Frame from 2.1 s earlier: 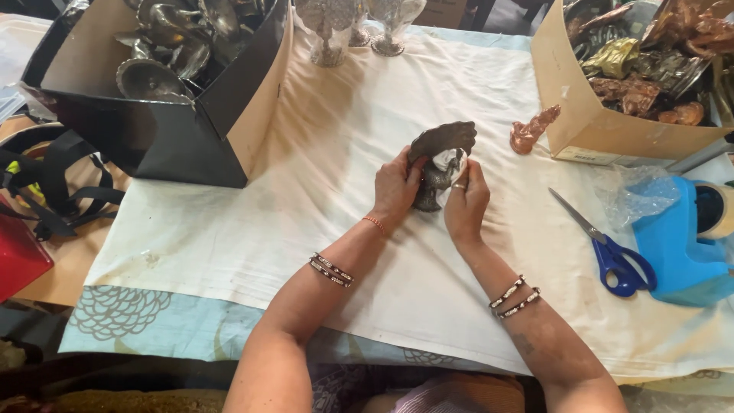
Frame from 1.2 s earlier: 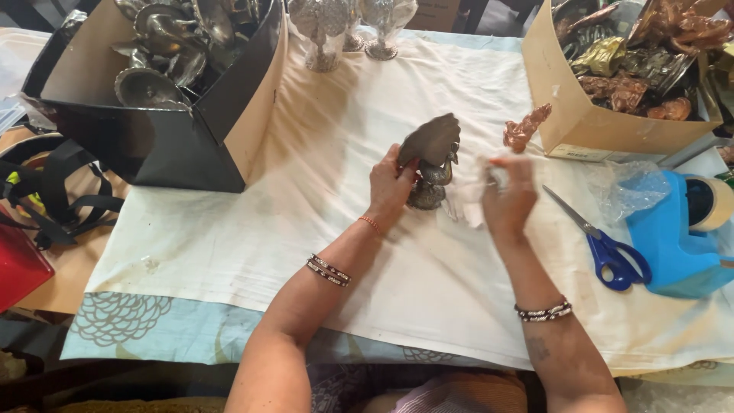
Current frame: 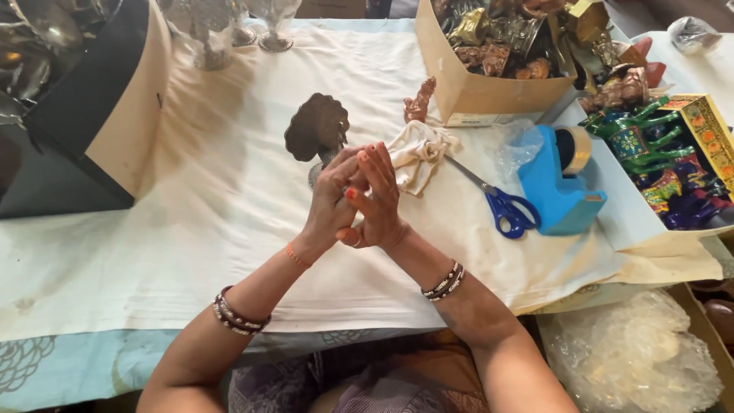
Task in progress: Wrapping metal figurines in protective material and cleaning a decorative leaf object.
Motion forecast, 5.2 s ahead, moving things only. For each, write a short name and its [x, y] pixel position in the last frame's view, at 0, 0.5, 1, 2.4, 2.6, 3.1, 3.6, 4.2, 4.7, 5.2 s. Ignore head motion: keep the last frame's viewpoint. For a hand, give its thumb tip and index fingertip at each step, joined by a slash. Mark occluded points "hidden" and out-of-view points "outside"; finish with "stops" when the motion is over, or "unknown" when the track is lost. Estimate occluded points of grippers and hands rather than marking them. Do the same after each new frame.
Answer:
white cleaning cloth: [420, 154] [420, 154] [390, 159] [406, 160] stops
clear plastic wrap sheet: hidden hidden hidden [696, 335] [703, 351] [450, 276] [344, 212] [341, 201] [326, 188] [340, 184]
crumpled wad of plastic wrap: hidden hidden hidden [722, 337] outside [544, 323] [662, 311] hidden hidden hidden
left hand: [366, 179]/[377, 156] [352, 197]/[373, 191] [304, 139]/[294, 129] [292, 142]/[274, 111] [340, 166]/[327, 132] [403, 237]/[414, 222] [308, 178]/[317, 190] [299, 173]/[310, 185] [283, 172]/[296, 177] [284, 173]/[294, 180]
right hand: [335, 230]/[339, 179] [326, 249]/[321, 199] [416, 125]/[421, 121] [691, 353]/[718, 348] [723, 367]/[730, 357] [545, 275]/[521, 265] [685, 308]/[668, 296] [658, 320]/[662, 319] [357, 192]/[350, 175] [372, 154]/[369, 156]

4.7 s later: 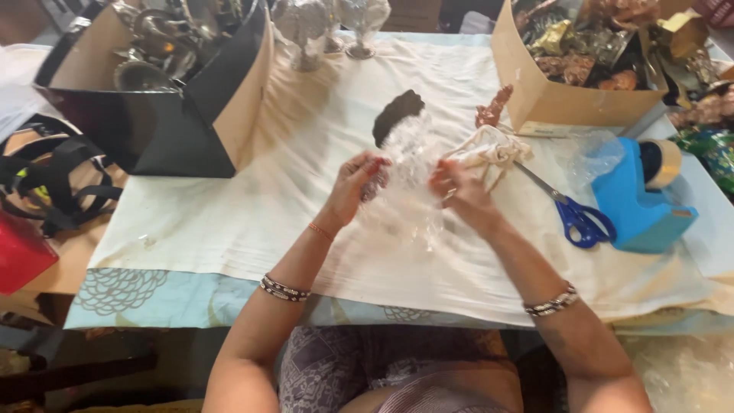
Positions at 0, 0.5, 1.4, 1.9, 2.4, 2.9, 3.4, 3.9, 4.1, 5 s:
clear plastic wrap sheet: [409, 178] [421, 177] [408, 158] [429, 174] [427, 169] [422, 177] [419, 178] [422, 181] [419, 186] [418, 201]
left hand: [376, 159]/[386, 165] [376, 161]/[382, 168] [412, 183]/[399, 162] [414, 188]/[401, 165] [401, 189]/[397, 171] [384, 167]/[386, 163] [376, 160]/[362, 131] [364, 150]/[370, 146] [381, 162]/[384, 151] [406, 190]/[408, 165]
right hand: [437, 186]/[431, 170] [452, 153]/[450, 155] [426, 176]/[425, 164] [474, 147]/[467, 142] [462, 153]/[462, 139] [472, 141]/[466, 146] [483, 139]/[468, 155] [475, 140]/[483, 135] [436, 161]/[452, 137] [421, 179]/[427, 161]

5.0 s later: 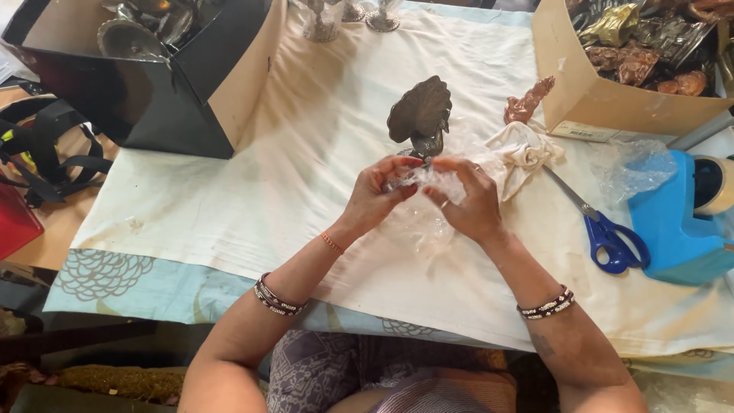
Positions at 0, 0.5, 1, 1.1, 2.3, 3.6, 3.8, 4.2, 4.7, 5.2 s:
clear plastic wrap sheet: [428, 204] [436, 195] [436, 215] [444, 218] [396, 213] [389, 167] [395, 151] [413, 177] [386, 200] [411, 203]
left hand: [416, 189]/[420, 161] [426, 193]/[428, 181] [434, 210]/[430, 209] [438, 218]/[432, 220] [332, 128]/[328, 122] [356, 147]/[373, 127] [337, 135]/[350, 118] [307, 138]/[288, 110] [381, 152]/[368, 163] [372, 147]/[372, 157]
right hand: [433, 181]/[442, 161] [456, 166]/[457, 166] [486, 153]/[483, 154] [502, 143]/[499, 146] [404, 196]/[413, 170] [434, 180]/[441, 160] [473, 151]/[466, 147] [497, 151]/[494, 145] [456, 166]/[461, 152] [466, 150]/[459, 152]

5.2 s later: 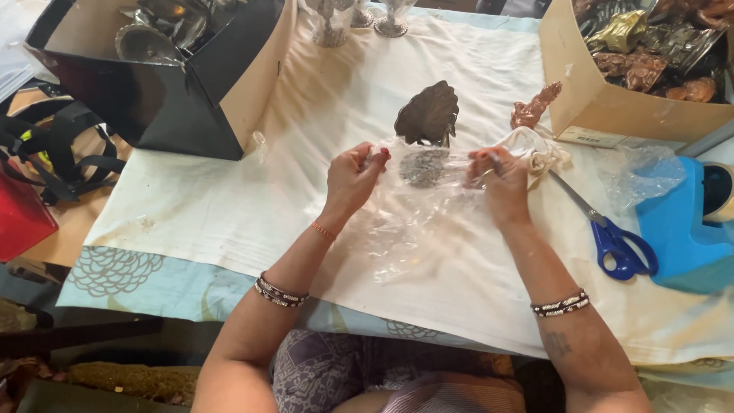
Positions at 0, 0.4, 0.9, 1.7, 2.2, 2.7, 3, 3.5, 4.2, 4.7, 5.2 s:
dark metal peacock figurine: [427, 126] [427, 126] [427, 126] [427, 126] [431, 130] [532, 143] [548, 145] [561, 142] [552, 141] [549, 144] [552, 147]
white cleaning cloth: [536, 154] [536, 154] [518, 152] [586, 177] [614, 178] stops
clear plastic wrap sheet: [422, 206] [429, 212] [430, 226] [421, 226] [417, 221] [403, 198] [403, 200] [450, 215] [399, 188] stops
left hand: [384, 150]/[384, 161] [341, 126]/[339, 113] [390, 199]/[400, 175] [366, 190]/[388, 186] [373, 190]/[388, 185] [360, 169]/[381, 150] [425, 200]/[418, 179] [492, 232]/[489, 229] [456, 141]/[459, 119] [460, 231]/[458, 186] [438, 207]/[434, 174]
right hand: [478, 154]/[471, 156] [523, 135]/[507, 144] [493, 151]/[510, 139] [588, 154]/[596, 141] [451, 150]/[447, 135] [554, 149]/[555, 147] [557, 153]/[560, 147] [564, 144]/[562, 141] [565, 163]/[579, 138] [566, 164]/[588, 139] [567, 151]/[568, 148]

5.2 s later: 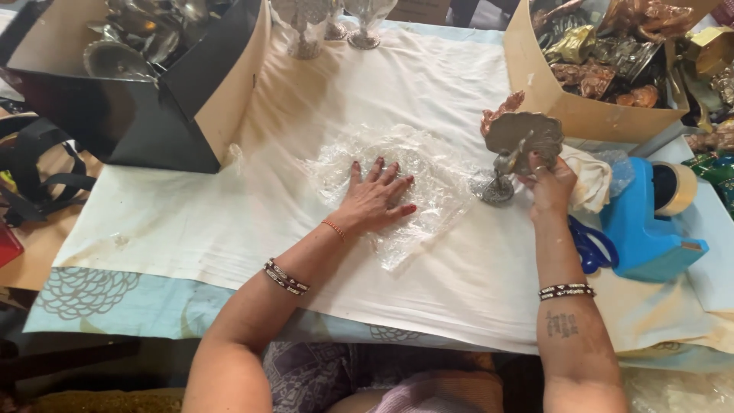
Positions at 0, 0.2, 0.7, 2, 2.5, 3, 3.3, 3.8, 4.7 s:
dark metal peacock figurine: [518, 149] [523, 148] [428, 150] [407, 162] [425, 161] [409, 161] [408, 161] [417, 171] [397, 154]
clear plastic wrap sheet: [388, 193] [388, 193] [388, 193] [388, 193] [388, 193] [388, 193] [388, 193] [360, 177] [360, 177]
left hand: [415, 209]/[411, 177] [407, 186]/[405, 164] [366, 144]/[378, 137] [375, 149]/[373, 130] [400, 207]/[388, 155] [379, 174]/[370, 145] [394, 192]/[382, 157] [404, 201]/[393, 196] [319, 138]/[289, 117]
right hand: [533, 153]/[533, 150] [547, 148]/[552, 153] [442, 138]/[442, 133] [421, 182]/[417, 146] [444, 162]/[443, 146] [431, 162]/[426, 152] [423, 186]/[423, 157] [426, 182]/[429, 144] [414, 185]/[396, 160]

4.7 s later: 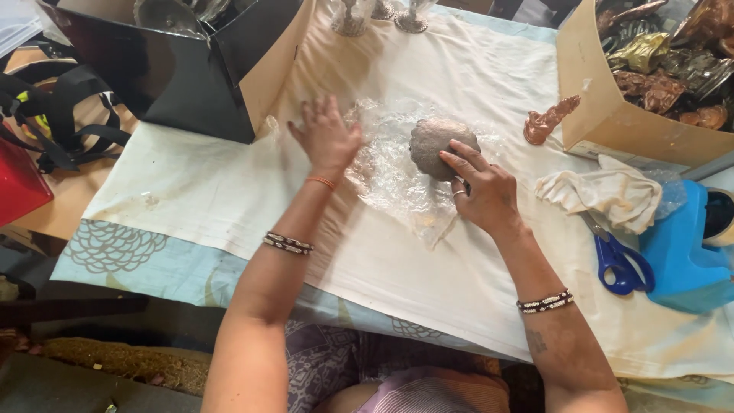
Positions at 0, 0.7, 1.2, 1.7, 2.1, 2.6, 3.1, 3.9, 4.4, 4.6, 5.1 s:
dark metal peacock figurine: [444, 150] [440, 151] [440, 145] [441, 151] [446, 150] [457, 149] [459, 151] [450, 151] [437, 149] [439, 155] [443, 160]
clear plastic wrap sheet: [401, 170] [425, 178] [439, 151] [442, 154] [436, 152] [451, 149] [456, 148] [441, 152] [430, 152] stops
left hand: [360, 124]/[332, 98] [417, 94]/[412, 97] [454, 179]/[457, 164] [407, 232]/[422, 209] [424, 190]/[425, 181] [447, 148]/[447, 144] [450, 147]/[446, 137] [428, 149]/[429, 146] [430, 154]/[423, 131] [431, 159]/[414, 130] [432, 162]/[409, 113]
right hand: [456, 184]/[442, 156] [456, 188]/[438, 160] [459, 184]/[458, 137] [466, 183]/[450, 143] [465, 184]/[450, 142] [464, 183]/[452, 158] [452, 169]/[454, 153] [446, 174]/[445, 164] [442, 177]/[449, 170] [435, 183]/[454, 156] [468, 112]/[484, 88]

